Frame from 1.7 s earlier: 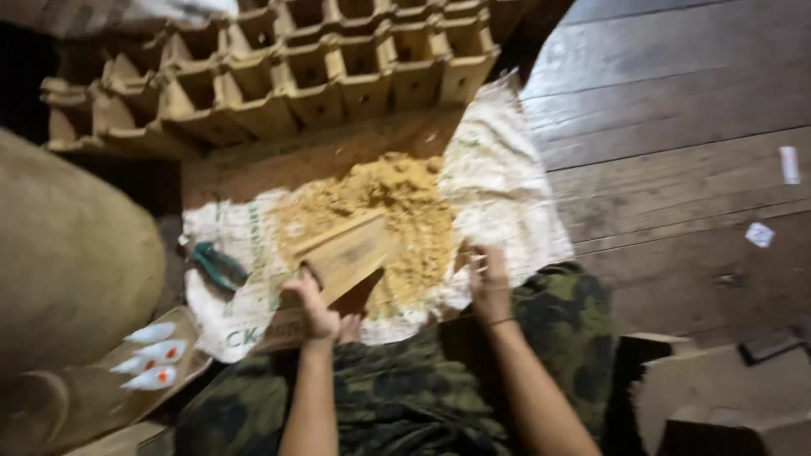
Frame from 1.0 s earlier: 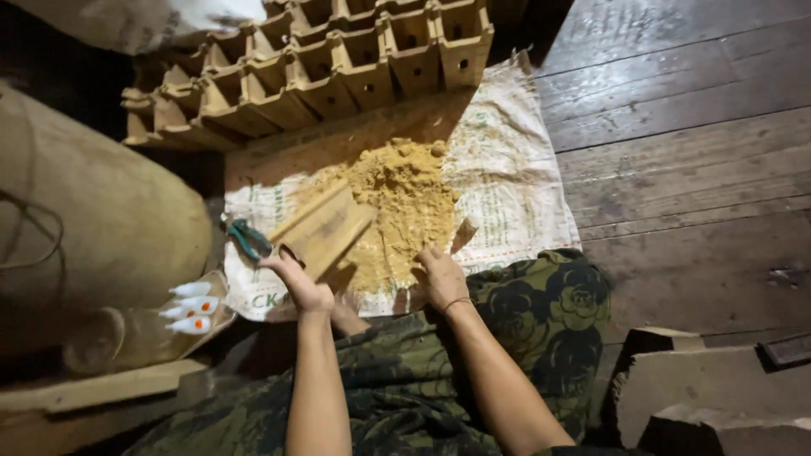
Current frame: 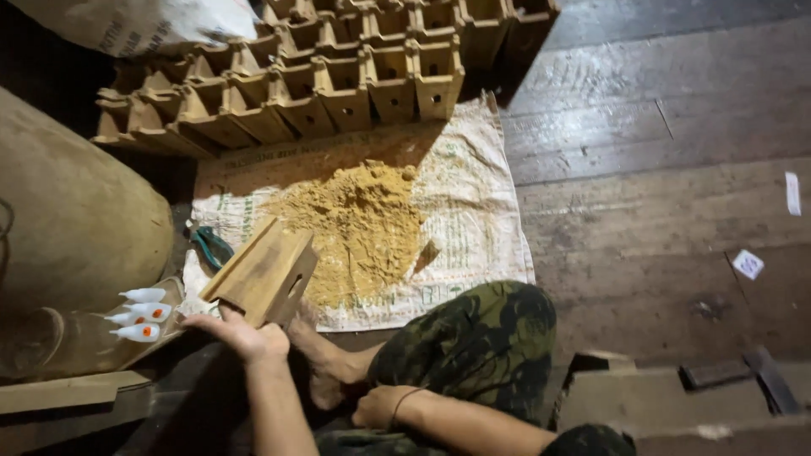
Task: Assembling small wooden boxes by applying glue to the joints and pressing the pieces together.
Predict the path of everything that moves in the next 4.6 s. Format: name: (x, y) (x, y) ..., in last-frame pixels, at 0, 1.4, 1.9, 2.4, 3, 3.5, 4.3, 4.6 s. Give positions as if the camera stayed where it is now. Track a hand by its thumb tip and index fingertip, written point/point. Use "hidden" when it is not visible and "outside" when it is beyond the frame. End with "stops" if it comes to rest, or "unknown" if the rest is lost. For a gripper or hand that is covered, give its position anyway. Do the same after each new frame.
small wooden box: (264, 272) (272, 252) (319, 263) (320, 263) (315, 255) (306, 248) stops
left hand: (185, 333)/(218, 307) (199, 253)/(240, 242) (248, 270)/(264, 260) (247, 271)/(279, 258) (253, 258)/(278, 248) (255, 251)/(278, 241) stops
right hand: (362, 428)/(367, 426) (387, 250)/(386, 241) (347, 260)/(349, 250) (324, 263)/(336, 235) (313, 275)/(311, 268) (307, 282)/(299, 266) (285, 280)/(279, 264) (285, 284)/(277, 269)

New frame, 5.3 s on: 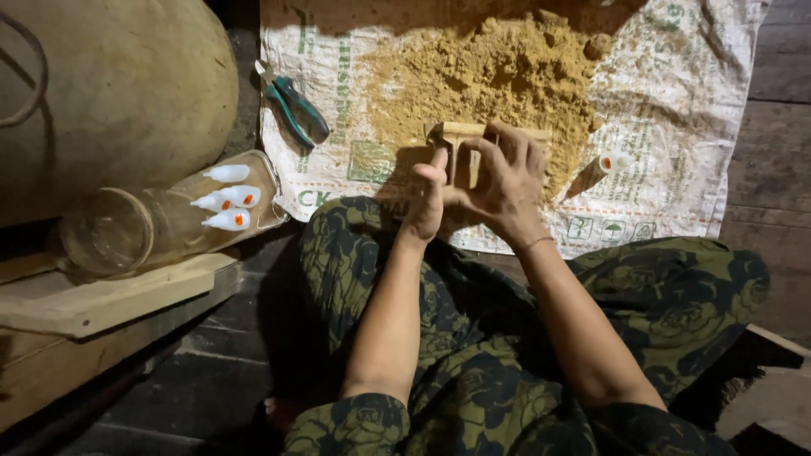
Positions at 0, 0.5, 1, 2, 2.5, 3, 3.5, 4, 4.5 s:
left hand: (425, 163)/(455, 142) (418, 157)/(438, 145) (424, 167)/(443, 149) stops
right hand: (454, 187)/(468, 143) (528, 154)/(547, 146) (538, 201)/(541, 197) (518, 205)/(498, 205) (531, 207)/(507, 202) (529, 202)/(506, 200) (530, 208)/(503, 190) (538, 204)/(540, 195) (528, 185)/(536, 175)

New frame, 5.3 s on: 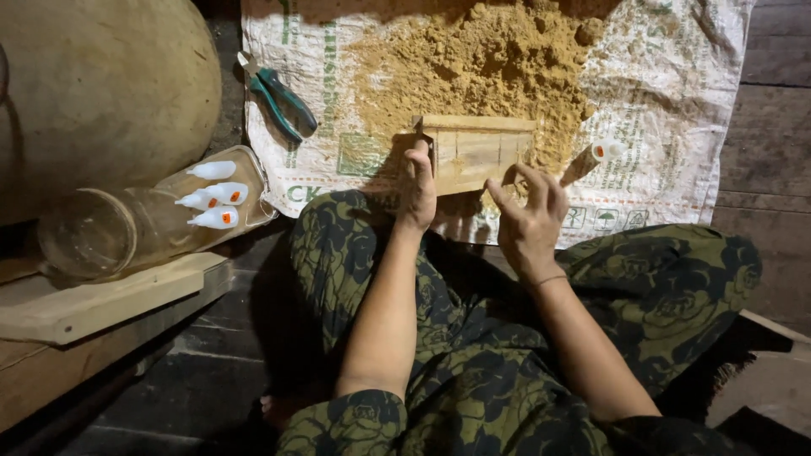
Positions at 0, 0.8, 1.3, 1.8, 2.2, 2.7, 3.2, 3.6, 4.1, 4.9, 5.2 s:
left hand: (411, 155)/(429, 136) (397, 129)/(424, 115) (416, 147)/(434, 135) (416, 152)/(432, 135) (414, 153)/(429, 134) (415, 151)/(426, 132) (406, 148)/(431, 134) (408, 146)/(429, 132) (410, 146)/(431, 129) (406, 143)/(433, 129) (408, 150)/(428, 128)
right hand: (512, 196)/(493, 188) (531, 200)/(530, 187) (528, 176)/(525, 184) (476, 199)/(464, 191) (474, 202)/(459, 191) (464, 204)/(446, 197) (528, 191)/(530, 189) (529, 166)/(525, 169) (442, 183)/(447, 168) (445, 181)/(453, 168) (478, 146)/(491, 150)

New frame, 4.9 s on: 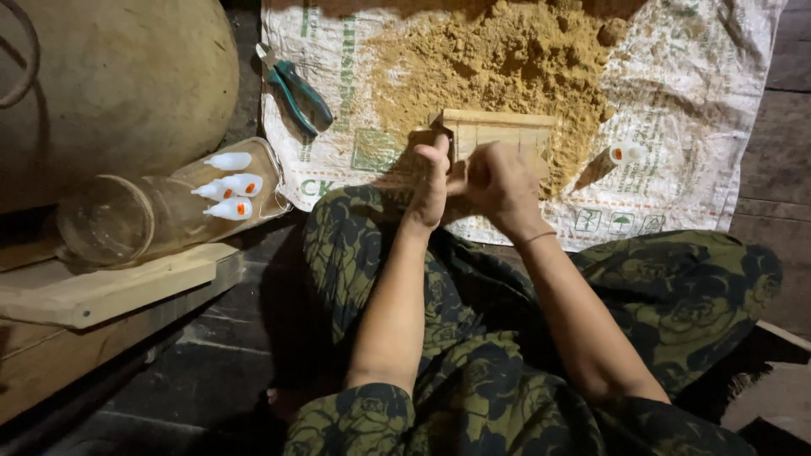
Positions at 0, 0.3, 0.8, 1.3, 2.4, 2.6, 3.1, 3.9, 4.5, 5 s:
right hand: (461, 177)/(471, 164) (498, 143)/(512, 147) (569, 159)/(568, 159) (542, 154)/(557, 141) (483, 199)/(487, 173) (476, 209)/(476, 182) (469, 185)/(479, 155) (566, 156)/(603, 146) (606, 164)/(647, 161) (535, 176)/(554, 145)

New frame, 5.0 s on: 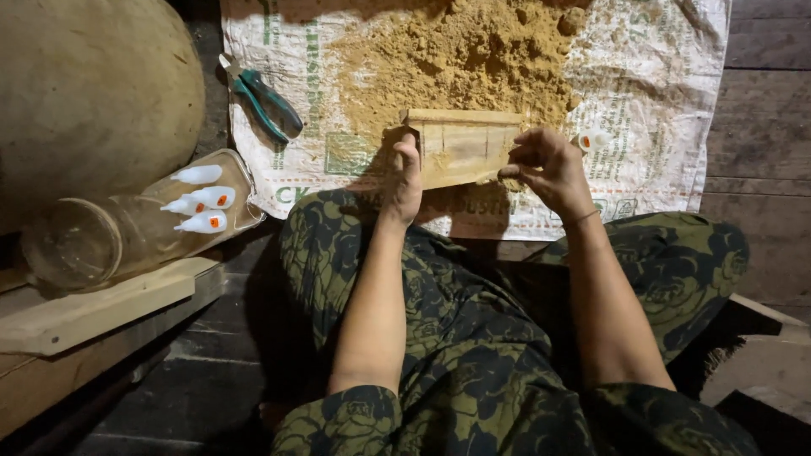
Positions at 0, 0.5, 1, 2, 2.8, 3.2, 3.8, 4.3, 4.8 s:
white glue bottle with orange label: (590, 142) (590, 142) (590, 142) (481, 201) (441, 214) (438, 214) stops
left hand: (405, 146)/(415, 133) (402, 146)/(414, 130) (402, 150)/(411, 125) (400, 140)/(431, 143) (394, 146)/(419, 126) stops
right hand: (503, 173)/(519, 141) (501, 155)/(521, 131) (523, 133)/(549, 128) (476, 207)/(485, 190) (444, 214)/(444, 205) (443, 212)/(441, 205) (437, 215)/(435, 206) stops

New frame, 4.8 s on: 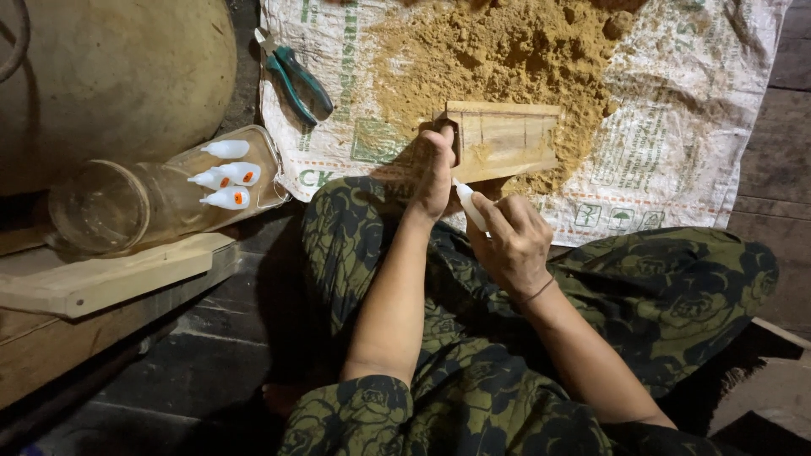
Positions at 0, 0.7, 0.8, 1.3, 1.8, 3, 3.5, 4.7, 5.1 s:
white glue bottle with orange label: (473, 208) (480, 208) (477, 209) (473, 209) (474, 208) (641, 184) outside (505, 205) (504, 203)
left hand: (436, 135)/(457, 122) (432, 137)/(454, 120) (432, 136)/(454, 121) (434, 136)/(455, 121) (432, 137)/(454, 123) (442, 128)/(469, 104) (426, 139)/(443, 121) (441, 132)/(468, 135) (451, 122)/(460, 103)
right hand: (473, 209)/(475, 203) (482, 209)/(483, 199) (478, 211)/(478, 201) (471, 213)/(474, 203) (476, 211)/(474, 203) (629, 184)/(639, 188) outside (496, 223)/(510, 219) (495, 217)/(510, 211)

